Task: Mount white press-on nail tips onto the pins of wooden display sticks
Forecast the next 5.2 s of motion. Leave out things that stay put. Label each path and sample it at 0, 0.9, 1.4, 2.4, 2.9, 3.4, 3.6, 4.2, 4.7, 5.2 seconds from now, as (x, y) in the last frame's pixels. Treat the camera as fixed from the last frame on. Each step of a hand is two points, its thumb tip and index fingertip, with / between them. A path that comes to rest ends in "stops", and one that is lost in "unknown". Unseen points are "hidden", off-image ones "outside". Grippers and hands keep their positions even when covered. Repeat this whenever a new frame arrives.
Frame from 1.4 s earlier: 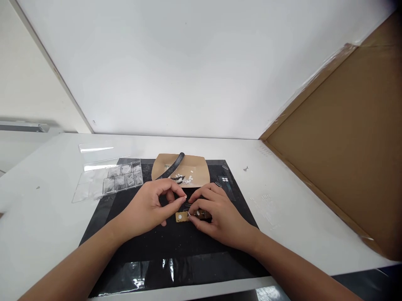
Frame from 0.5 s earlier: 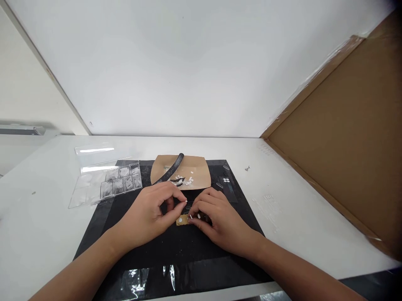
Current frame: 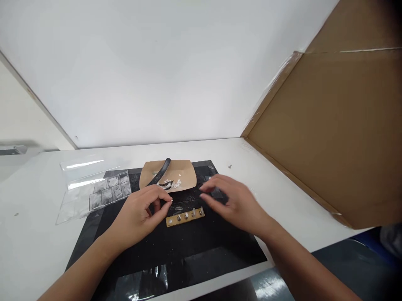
dark adhesive dot sheet: (210, 186) (213, 187) (222, 224) (227, 224) (227, 224) (225, 225) (225, 224) (226, 229) (226, 221) (223, 211)
small white adhesive dot: (171, 200) (176, 204) (193, 217) (234, 247) (232, 245) (225, 224) (226, 226) (226, 226) (226, 216) (223, 209)
left hand: (168, 203)/(170, 203) (170, 208)/(175, 208) (204, 245)/(213, 245) (230, 249)/(238, 251) (227, 250)/(238, 249) (225, 244)/(228, 242) (226, 243)/(229, 244) (225, 244)/(228, 240) (209, 265)/(228, 245) (165, 189)/(173, 182)
right hand: (205, 194)/(204, 192) (220, 210)/(215, 192) (236, 275)/(227, 248) (240, 250)/(234, 243) (241, 243)/(235, 246) (236, 222)/(227, 225) (240, 223)/(229, 229) (240, 240)/(230, 227) (238, 229)/(230, 219) (236, 171)/(222, 174)

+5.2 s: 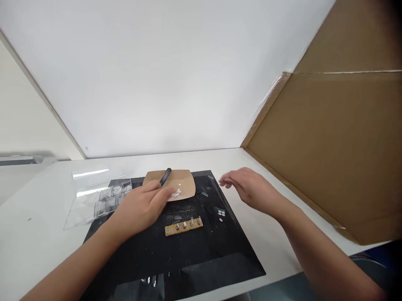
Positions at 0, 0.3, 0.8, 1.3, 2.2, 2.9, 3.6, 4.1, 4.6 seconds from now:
small metal nail holder pin: (229, 176) (229, 176) (229, 176) (229, 175) (172, 203) (174, 216) (174, 216) (173, 215) (173, 211)
left hand: (164, 198)/(172, 191) (145, 198)/(161, 184) (147, 195)/(149, 178) unknown
right hand: (232, 182)/(220, 184) (214, 171)/(206, 163) (243, 159)/(237, 150) (228, 178)/(227, 174) (176, 205)/(160, 200) (174, 220)/(185, 209) (175, 215)/(180, 210) (175, 212)/(178, 209) (174, 207)/(180, 206)

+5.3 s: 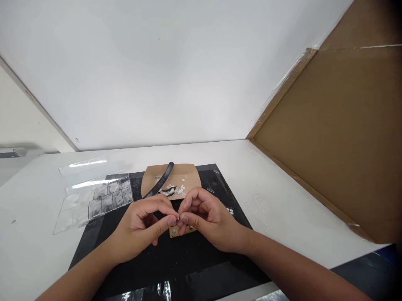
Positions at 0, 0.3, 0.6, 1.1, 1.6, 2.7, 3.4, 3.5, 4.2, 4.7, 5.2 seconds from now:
small metal nail holder pin: (178, 218) (179, 218) (178, 220) (178, 220) (177, 219) (179, 216) (180, 220) (180, 220) (179, 211) (178, 207) (183, 200)
left hand: (174, 218)/(180, 220) (175, 215)/(179, 221) (177, 215)/(179, 222) (177, 213)/(176, 219) (177, 210)/(177, 218) (174, 207)/(172, 219) (177, 216)/(179, 217) (176, 214)/(178, 219) (161, 198)/(163, 197) (159, 192)/(161, 192) (160, 190)/(162, 188)
right hand: (181, 216)/(185, 211) (181, 217)/(186, 212) (182, 219)/(187, 213) (182, 220)/(187, 219) (183, 221)/(188, 221) (186, 215)/(193, 212) (185, 219)/(191, 217) (185, 219)/(191, 218) (184, 210)/(190, 207) (182, 207)/(191, 201) (187, 199)/(199, 197)

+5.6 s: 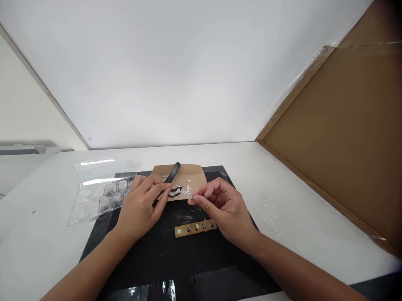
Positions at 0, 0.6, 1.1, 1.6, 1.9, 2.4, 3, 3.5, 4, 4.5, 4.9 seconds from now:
small metal nail holder pin: (191, 197) (189, 217) (187, 225) (183, 230) (181, 235) (180, 231) stops
left hand: (167, 191)/(170, 187) (184, 217)/(188, 206) (185, 219)/(190, 222) (179, 228)/(188, 230) (178, 234)/(185, 238) (178, 230)/(180, 234) (179, 232)/(179, 234) (181, 231)/(180, 235) (173, 221)/(173, 225) (160, 188)/(161, 184) (163, 191)/(162, 187)
right hand: (194, 197)/(210, 199) (190, 215)/(204, 204) (188, 221)/(197, 206) (199, 228)/(192, 200) (197, 253)/(187, 220) (196, 234)/(185, 220) (197, 234)/(187, 222) (197, 234)/(187, 222) (198, 238)/(187, 222) (199, 201)/(199, 206) (192, 211)/(187, 212)

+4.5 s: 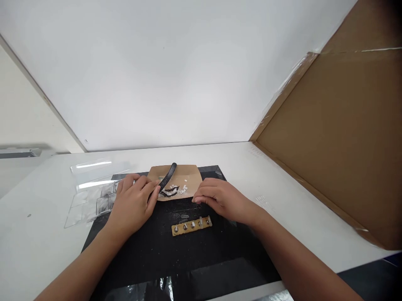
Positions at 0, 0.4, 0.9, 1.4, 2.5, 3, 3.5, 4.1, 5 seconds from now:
black curved nail file: (163, 182) (163, 185) (166, 187) (166, 185) (161, 173) (166, 176) (171, 182) (177, 173) (176, 187)
translucent press-on nail tip: (184, 216) (184, 216) (183, 214) (183, 214) (202, 167) (206, 171) (206, 174) (199, 183) (191, 186)
left hand: (158, 188)/(158, 184) (161, 191)/(160, 187) (163, 192)/(162, 190) (162, 192)/(163, 188) (160, 189)/(168, 179) (168, 195)/(168, 192) (167, 199)/(165, 201) (162, 187)/(172, 170) (174, 192)/(179, 194)
right hand: (195, 200)/(195, 205) (189, 209)/(184, 211) (182, 217)/(182, 215) (185, 218)/(182, 217) (207, 168)/(202, 168) (211, 171)/(205, 168) (208, 174)/(208, 178) (200, 183)/(203, 187) (195, 184)/(198, 191)

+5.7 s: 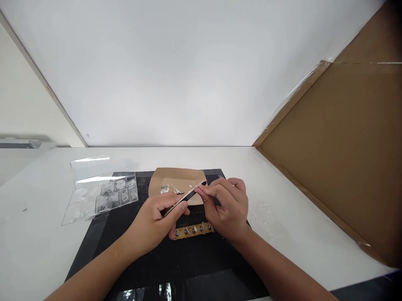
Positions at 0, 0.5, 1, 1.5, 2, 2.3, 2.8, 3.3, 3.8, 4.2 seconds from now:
black curved nail file: (181, 201) (184, 195) (181, 194) (179, 193) (176, 191) (178, 190) (178, 189) stops
translucent press-on nail tip: (195, 189) (195, 187) (190, 187) (185, 188) (182, 188) (187, 179) (191, 176) (187, 182) (188, 182) (183, 193)
left hand: (187, 202)/(189, 215) (185, 197)/(190, 202) (183, 195)/(189, 199) (182, 193)/(189, 200) (179, 191)/(186, 202) (180, 191)/(186, 203) (179, 190)/(185, 205) (177, 197)/(186, 192) stops
right hand: (199, 186)/(203, 196) (198, 185)/(202, 195) (194, 185)/(198, 196) (191, 182)/(196, 193) (187, 182)/(194, 193) (188, 181)/(195, 192) (191, 179)/(197, 191) (191, 181)/(197, 193) (190, 181)/(197, 193) (189, 184)/(197, 196)

